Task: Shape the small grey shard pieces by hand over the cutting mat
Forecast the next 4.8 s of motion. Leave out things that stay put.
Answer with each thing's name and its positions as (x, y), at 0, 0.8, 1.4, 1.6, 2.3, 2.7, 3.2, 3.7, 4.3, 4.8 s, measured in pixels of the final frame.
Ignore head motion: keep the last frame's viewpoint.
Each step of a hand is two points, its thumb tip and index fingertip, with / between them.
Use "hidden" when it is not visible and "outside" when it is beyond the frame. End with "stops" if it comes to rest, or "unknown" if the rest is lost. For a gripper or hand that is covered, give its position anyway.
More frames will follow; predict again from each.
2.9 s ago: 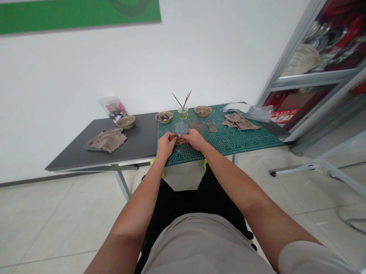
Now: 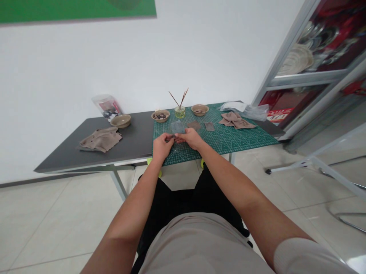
left hand: (174, 138)/(174, 138) (173, 139)/(174, 138) (171, 135)/(170, 132) (174, 138)/(171, 134) (172, 137)/(174, 135) (171, 138)/(174, 138) (171, 140)/(174, 140) (170, 139)/(171, 140) stops

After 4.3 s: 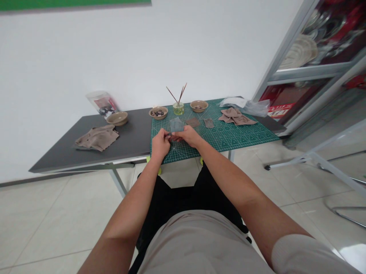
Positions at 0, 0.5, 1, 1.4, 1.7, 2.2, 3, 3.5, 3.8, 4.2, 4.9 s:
right hand: (170, 134)/(171, 136) (171, 135)/(171, 135) (170, 131)/(172, 135) (171, 133)/(172, 136) (171, 134)/(172, 135) (170, 134)/(173, 136) (170, 132)/(173, 136) (170, 131)/(173, 136) (176, 124)/(176, 129) (175, 127)/(176, 127) (170, 133)/(173, 135)

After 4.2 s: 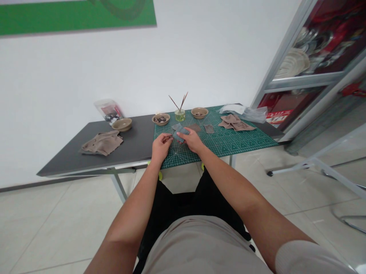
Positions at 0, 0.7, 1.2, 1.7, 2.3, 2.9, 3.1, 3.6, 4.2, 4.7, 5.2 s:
left hand: (173, 139)/(172, 137) (172, 143)/(173, 144) (174, 142)/(174, 143) (174, 143)/(173, 144) (171, 138)/(168, 138) (175, 141)/(174, 137) (173, 139)/(174, 137) (173, 142)/(174, 142) stops
right hand: (177, 133)/(178, 133) (172, 139)/(175, 140) (174, 138)/(176, 140) (173, 139)/(177, 140) (176, 135)/(178, 135) (176, 136)/(177, 135) (176, 136)/(176, 135) (172, 139)/(175, 138) stops

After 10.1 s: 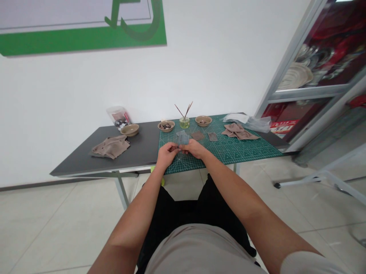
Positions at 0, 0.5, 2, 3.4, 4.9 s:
small grey sheet piece: (184, 141) (182, 142) (184, 152) (179, 151) (171, 146)
tiny dark shard: hidden hidden (172, 143) (180, 147) (190, 139)
left hand: (180, 149)/(178, 149) (177, 150)/(177, 152) (172, 144)/(171, 140) (181, 152)/(181, 149) (171, 148)/(171, 148)
right hand: (178, 147)/(182, 150) (177, 150)/(179, 150) (183, 158)/(179, 149) (181, 150)/(180, 147) (190, 140)/(191, 139)

